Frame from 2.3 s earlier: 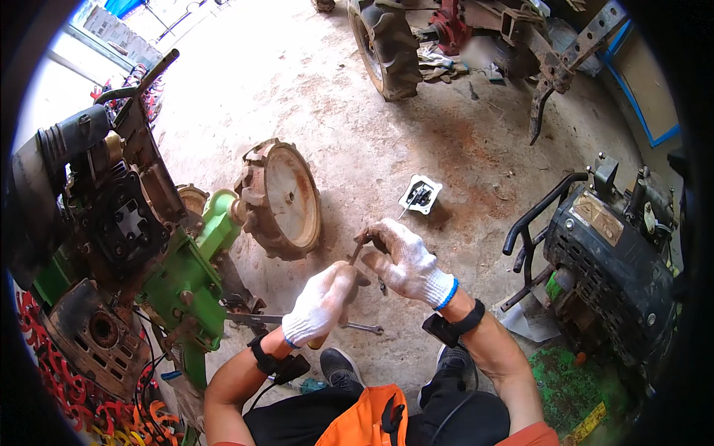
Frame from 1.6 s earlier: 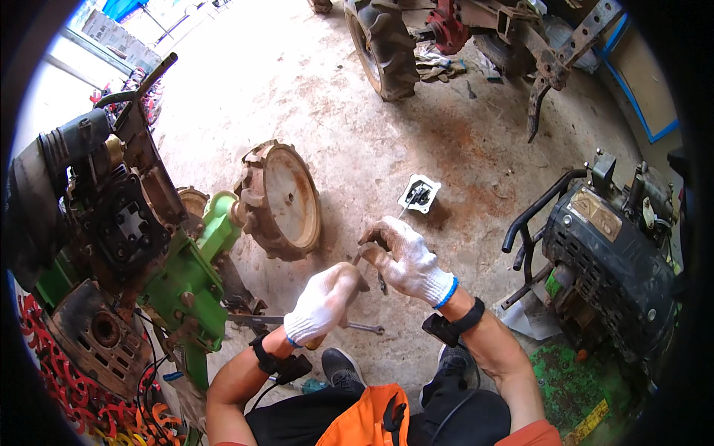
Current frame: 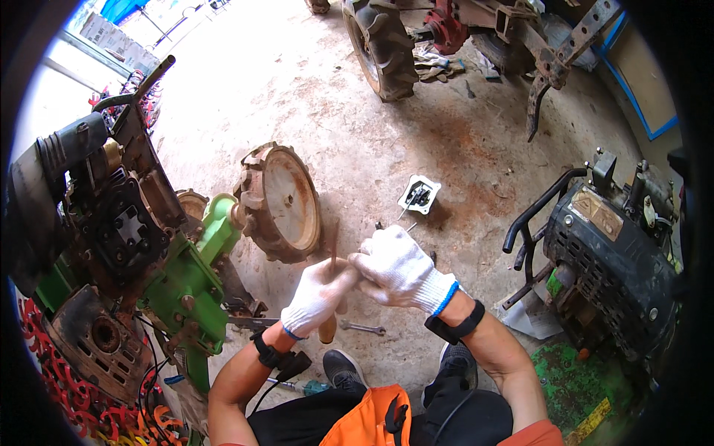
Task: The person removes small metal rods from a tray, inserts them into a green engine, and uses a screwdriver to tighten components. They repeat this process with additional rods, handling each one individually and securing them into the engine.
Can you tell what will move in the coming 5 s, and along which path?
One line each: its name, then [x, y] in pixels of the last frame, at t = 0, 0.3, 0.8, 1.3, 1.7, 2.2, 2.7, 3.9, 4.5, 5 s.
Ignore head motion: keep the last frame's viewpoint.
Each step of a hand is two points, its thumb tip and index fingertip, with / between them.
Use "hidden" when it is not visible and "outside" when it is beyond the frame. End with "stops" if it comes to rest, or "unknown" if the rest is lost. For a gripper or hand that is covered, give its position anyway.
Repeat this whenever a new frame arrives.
yellow-handled screwdriver: [331, 283] [326, 291] [343, 290] [341, 290] [340, 295] [332, 273] [336, 285] [388, 248] [399, 243] [402, 245]
thin metal push rod: [385, 245] [355, 251] [383, 245] [361, 258] [361, 259] [357, 263] [365, 279] [409, 217] [417, 216] [422, 215]
left hand: [354, 269]/[357, 272] [340, 258]/[345, 265] [363, 278]/[366, 276] [353, 274]/[365, 283] [355, 273]/[367, 284] [349, 263]/[353, 264] [352, 278]/[351, 285] [404, 231]/[406, 237] [414, 228]/[415, 234] [413, 234]/[415, 236]
right hand: [363, 284]/[359, 263] [359, 262]/[357, 233] [386, 225]/[373, 222] [364, 253]/[362, 234] [363, 252]/[362, 242] [358, 276]/[350, 254] [371, 284]/[375, 276] [433, 230]/[429, 233] [432, 223]/[430, 225] [431, 224]/[429, 225]

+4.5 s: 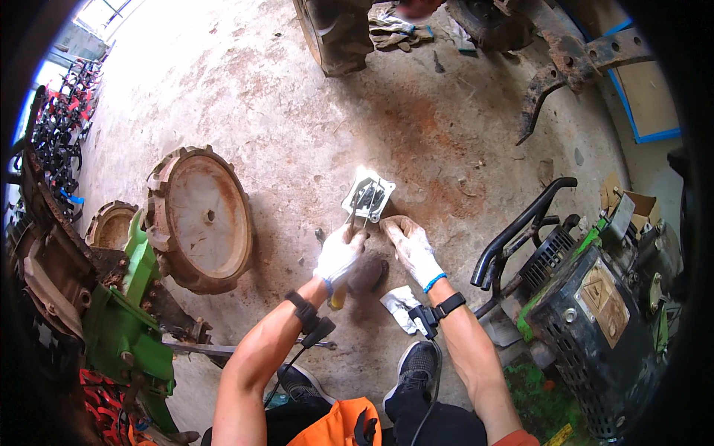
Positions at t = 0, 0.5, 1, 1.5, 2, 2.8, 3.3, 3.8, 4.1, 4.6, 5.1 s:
yellow-handled screwdriver: [346, 249] [350, 251] [351, 242] [343, 241] [352, 241] [357, 237] [339, 235] [329, 226] [320, 212] [321, 201] [357, 264]
thin metal push rod: [367, 217] [373, 216] [375, 197] [372, 199] [373, 203] [369, 194] [364, 191] [332, 181] [332, 181] [334, 187] [380, 243]
left hand: [363, 231]/[365, 237] [362, 239]/[365, 238] [363, 227]/[361, 223] [355, 227]/[357, 226] [361, 231]/[365, 229] [366, 231]/[367, 224] [353, 226]/[350, 223] [345, 216]/[342, 215] [332, 189]/[335, 201] [331, 177]/[333, 184] [382, 256]/[385, 258]
right hand: [385, 225]/[383, 226] [383, 226]/[381, 225] [380, 221]/[386, 210] [377, 210]/[384, 196] [385, 196]/[392, 183] [375, 203]/[387, 176] [369, 203]/[381, 176] [371, 204]/[379, 179] [371, 204]/[382, 178] [377, 209]/[388, 183] [387, 219]/[377, 222]

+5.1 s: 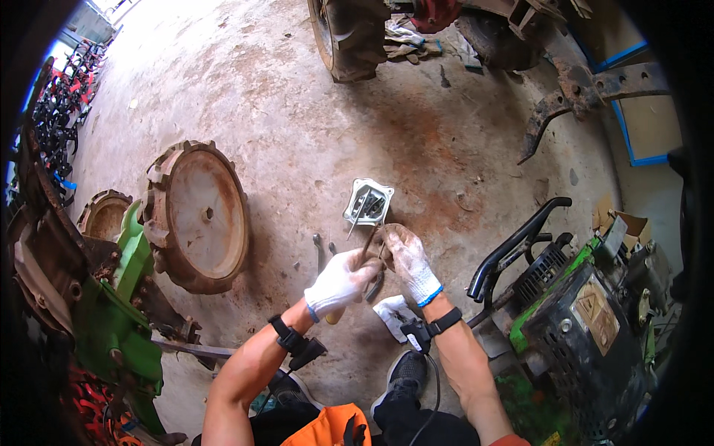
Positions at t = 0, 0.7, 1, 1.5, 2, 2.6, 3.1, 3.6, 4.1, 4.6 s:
yellow-handled screwdriver: [355, 271] [351, 301] [347, 295] [345, 272] [339, 272] [277, 284] [302, 294] [351, 295] [356, 294] [356, 289]
square metal cover tray: [368, 203] [368, 203] [368, 203] [368, 203] [371, 203] [342, 230] [391, 243] [418, 255] [418, 252] [418, 241]
thin metal push rod: [379, 252] [379, 266] [377, 259] [367, 239] [367, 233] [292, 232] [325, 252] [376, 269] [383, 280] [380, 271]
left hand: [380, 265]/[382, 267] [373, 285]/[374, 295] [369, 284]/[373, 289] [364, 257]/[368, 265] [358, 258]/[363, 265] [293, 261]/[304, 265] [320, 279]/[328, 281] [366, 285]/[362, 285] [375, 287]/[370, 285] [374, 283]/[367, 281]
right hand: [385, 229]/[375, 230] [392, 230]/[382, 235] [403, 218]/[392, 226] [387, 220]/[391, 219] [386, 215]/[387, 214] [365, 235]/[363, 228] [411, 251]/[410, 245] [435, 265]/[432, 258] [433, 262]/[430, 257] [433, 255]/[429, 248]

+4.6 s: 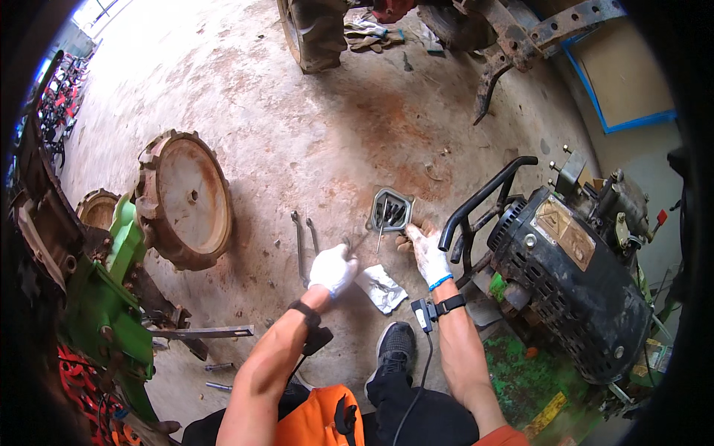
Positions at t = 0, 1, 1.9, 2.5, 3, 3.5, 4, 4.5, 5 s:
yellow-handled screwdriver: [337, 265] [293, 234] [312, 263] [331, 298] [335, 306] [290, 260] [285, 242] [288, 259] [314, 259]
square metal cover tray: [390, 211] [348, 196] stops
thin metal push rod: [357, 244] [310, 193] [334, 229] [346, 259] [348, 266] [316, 254] [323, 245] [359, 203] [357, 203]
left hand: [353, 258]/[347, 257] [310, 221]/[307, 227] [335, 246]/[334, 260] [350, 290]/[349, 297] [357, 298]/[356, 307] [311, 240]/[313, 253] [299, 216]/[305, 229] [296, 231]/[306, 235] [328, 235]/[332, 238]
right hand: [408, 226]/[404, 220] [369, 204]/[368, 198] [339, 226]/[335, 228] [343, 242]/[332, 249] [343, 236]/[336, 243] [314, 264]/[314, 268] [339, 259]/[333, 251] [364, 213]/[370, 210] [360, 219]/[359, 218]

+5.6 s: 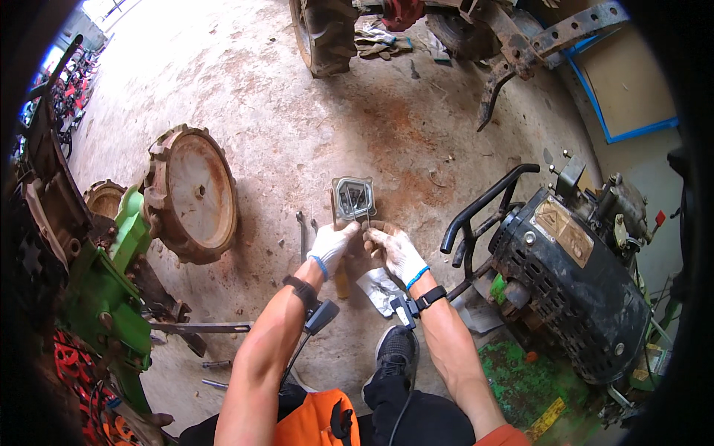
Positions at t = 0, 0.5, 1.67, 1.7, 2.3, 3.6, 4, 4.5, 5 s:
yellow-handled screwdriver: [337, 243] [333, 247] [327, 248] [327, 248] [324, 243] [324, 248] [324, 250] [325, 267] [338, 276]
thin metal push rod: [368, 212] [365, 214] [356, 218] [356, 218] [361, 207] [366, 202] [365, 203] [351, 234] [370, 236]
left hand: [357, 222]/[360, 228] [358, 235]/[357, 241] [353, 235]/[354, 239] [352, 235]/[354, 239] [345, 229]/[345, 233] [347, 236]/[346, 240] [347, 238]/[346, 242] [350, 257]/[350, 262] [360, 267]/[362, 275]
right hand: [370, 231]/[366, 226] [367, 234]/[365, 233] [358, 237]/[356, 235] [357, 237]/[355, 236] [363, 216]/[366, 218] [366, 219]/[369, 223] [371, 221]/[375, 224] [351, 219]/[349, 215] [375, 203]/[373, 197]

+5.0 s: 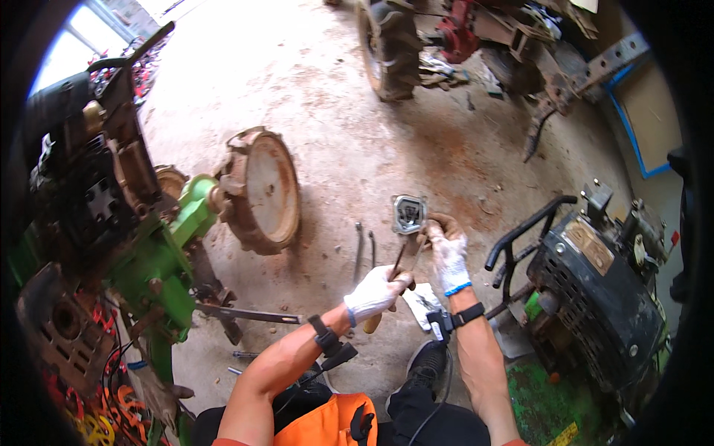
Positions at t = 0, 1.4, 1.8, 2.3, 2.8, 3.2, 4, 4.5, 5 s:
yellow-handled screwdriver: [388, 284] [279, 189] [297, 192] [283, 238] [284, 299] [266, 300] [191, 310] [242, 304] [232, 305]
thin metal push rod: [422, 252] hidden [322, 130] [298, 128] [141, 163] [123, 175] [223, 236] [270, 269] [265, 257]
left hand: [410, 278]/[410, 287] [293, 149]/[303, 152] [317, 154]/[337, 170] [303, 207]/[324, 221] [303, 266]/[319, 274] [272, 259]/[288, 265] [195, 262]/[222, 234] [263, 274]/[263, 272] [250, 273]/[253, 270]
right hand: [429, 222]/[428, 216] [378, 123]/[372, 90] [326, 68]/[325, 76] [317, 53]/[312, 70] [190, 162]/[175, 133] [174, 176]/[152, 151] [248, 215]/[231, 197] [145, 182]/[134, 163] [149, 157]/[144, 149]

